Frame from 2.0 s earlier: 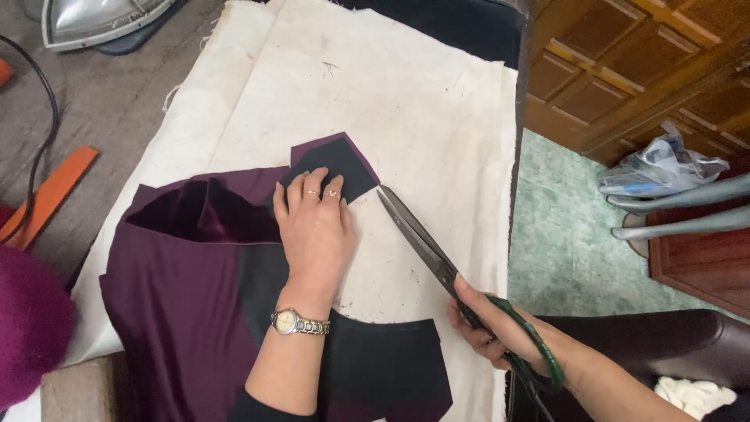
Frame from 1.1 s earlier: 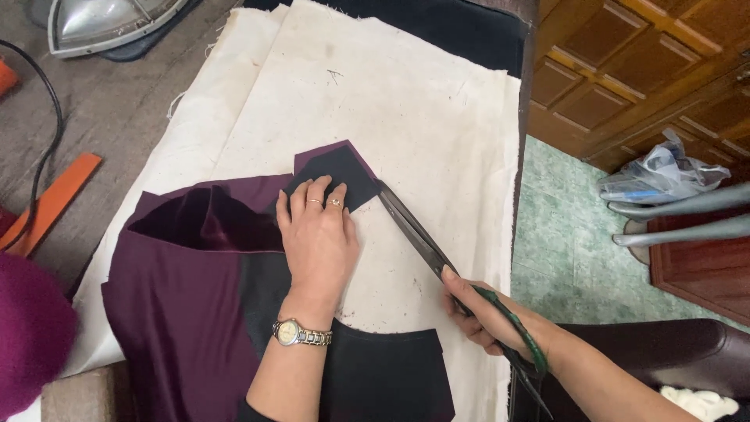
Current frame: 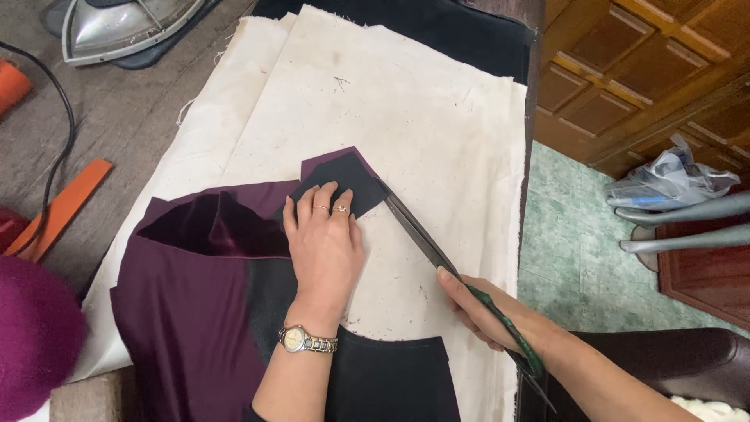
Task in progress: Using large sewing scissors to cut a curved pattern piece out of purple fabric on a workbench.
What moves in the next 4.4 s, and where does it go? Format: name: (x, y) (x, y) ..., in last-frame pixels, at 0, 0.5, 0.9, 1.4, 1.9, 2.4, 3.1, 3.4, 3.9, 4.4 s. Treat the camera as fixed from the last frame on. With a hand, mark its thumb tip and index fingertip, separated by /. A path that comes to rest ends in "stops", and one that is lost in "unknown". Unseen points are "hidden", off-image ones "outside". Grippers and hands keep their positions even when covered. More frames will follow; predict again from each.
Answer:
large sewing scissors with green-wrapped handle: (451, 272) (453, 273) (455, 273) (455, 272) (451, 272) (450, 275) (438, 264) stops
right hand: (436, 266)/(466, 311) (436, 269)/(470, 313) (441, 269)/(468, 312) (438, 269)/(473, 312) (435, 269)/(473, 311) (434, 272)/(473, 306) (417, 255)/(457, 300) stops

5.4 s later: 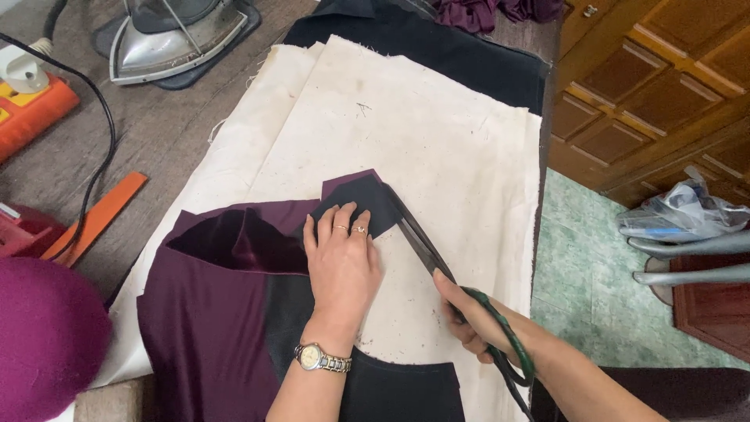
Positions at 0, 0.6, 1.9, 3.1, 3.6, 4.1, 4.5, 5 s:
large sewing scissors with green-wrapped handle: (449, 279) (443, 274) (433, 266) (472, 182) (449, 114) (419, 116) (426, 171) (429, 223)
small dark purple velvet scrap: (240, 243) (240, 243) (240, 243) (240, 243) (240, 243) (254, 200) (361, 117) (361, 117)
left hand: (363, 238)/(365, 213) (364, 238)/(365, 213) (367, 237)/(367, 212) (380, 228)/(370, 211) (381, 196)/(376, 192) (277, 203)/(274, 206) (356, 161)/(346, 158) outside
right hand: (430, 268)/(465, 316) (418, 258)/(454, 300) (412, 246)/(424, 294) (461, 182)/(478, 208) (457, 130)/(452, 131) (435, 131)/(441, 129) (449, 157)/(442, 157) (445, 206)/(427, 217)

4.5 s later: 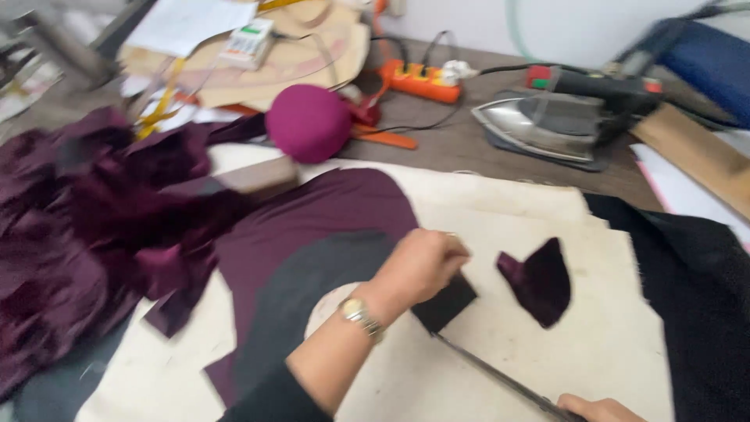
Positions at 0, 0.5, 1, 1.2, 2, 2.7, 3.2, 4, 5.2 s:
large sewing scissors with green-wrapped handle: (533, 396) (442, 373) (405, 371) (399, 371) (398, 379) (398, 384) (403, 386) (398, 387) (396, 384)
left hand: (461, 263)/(464, 257) (235, 415)/(246, 419) (290, 405)/(311, 411) (287, 400)/(307, 409) (291, 403)/(300, 412) (293, 403)/(301, 407) (297, 408)/(304, 408) stops
right hand: outside/(563, 419) (460, 384)/(450, 373) (397, 387)/(412, 372) (386, 388)/(408, 371) (403, 398)/(435, 396) (400, 401)/(419, 413) (410, 407)/(436, 415) (402, 406)/(434, 407) (400, 407)/(434, 397)

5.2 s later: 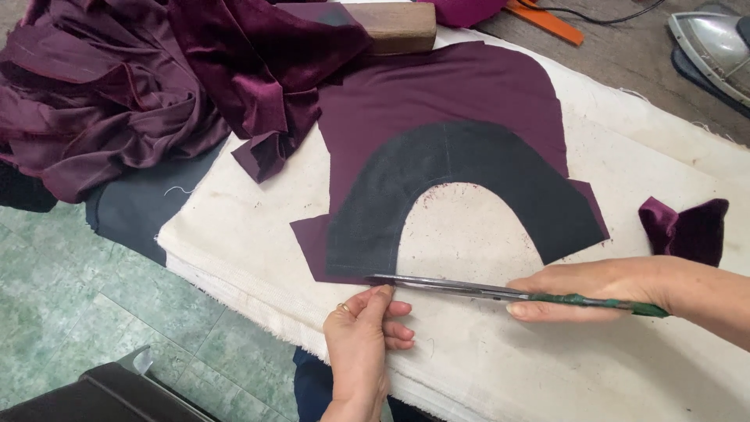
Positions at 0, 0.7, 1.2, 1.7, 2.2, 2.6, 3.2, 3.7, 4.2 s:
large sewing scissors with green-wrapped handle: (507, 293) (506, 292) (504, 292) (507, 294) (481, 290) (477, 289) (471, 287) (462, 286) (461, 285)
right hand: (511, 315)/(552, 318) (509, 315)/(549, 315) (507, 314)/(550, 310) (515, 317)/(547, 325) (485, 311)/(527, 313) (480, 310)/(521, 311) (474, 309)/(515, 308) (462, 308)/(507, 306) (461, 307)/(506, 301)

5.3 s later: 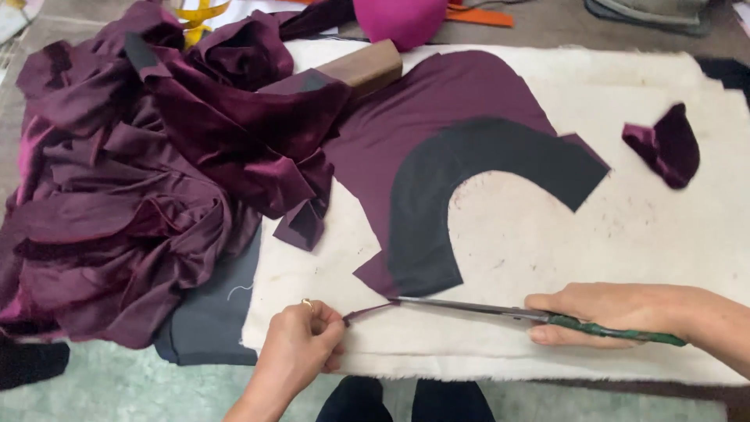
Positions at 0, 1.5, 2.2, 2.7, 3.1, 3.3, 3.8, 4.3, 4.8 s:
large sewing scissors with green-wrapped handle: (527, 315) outside outside outside (439, 417) (440, 417) (440, 417) (438, 419) (432, 394)
left hand: (335, 328)/(339, 338) (381, 309)/(378, 305) (375, 317)/(379, 313) stops
right hand: (529, 335)/(558, 339) outside outside outside outside outside outside outside (415, 401)/outside

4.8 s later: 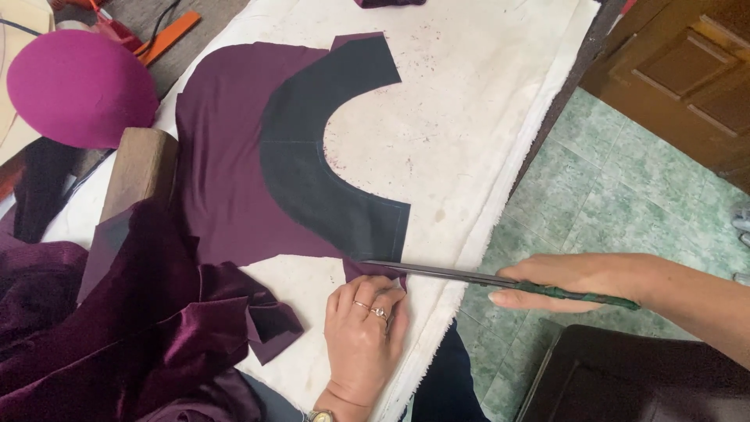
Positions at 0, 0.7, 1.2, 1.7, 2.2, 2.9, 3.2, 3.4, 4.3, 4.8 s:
large sewing scissors with green-wrapped handle: (492, 280) (488, 279) (501, 297) (494, 313) (451, 336) (448, 328) (441, 328) (442, 326) (423, 311) (427, 306)
left hand: (403, 295)/(402, 294) (404, 295)/(402, 294) (356, 315)/(352, 315) (326, 327)/(322, 328) (331, 332)/(325, 335) stops
right hand: (492, 298)/(534, 298) (487, 300)/(530, 298) (500, 312)/(511, 315) (497, 331)/(490, 329) (443, 347)/(464, 373) (438, 349)/(455, 327) (433, 342)/(475, 373) (434, 342)/(449, 340) (409, 324)/(438, 309) (414, 320)/(450, 336)

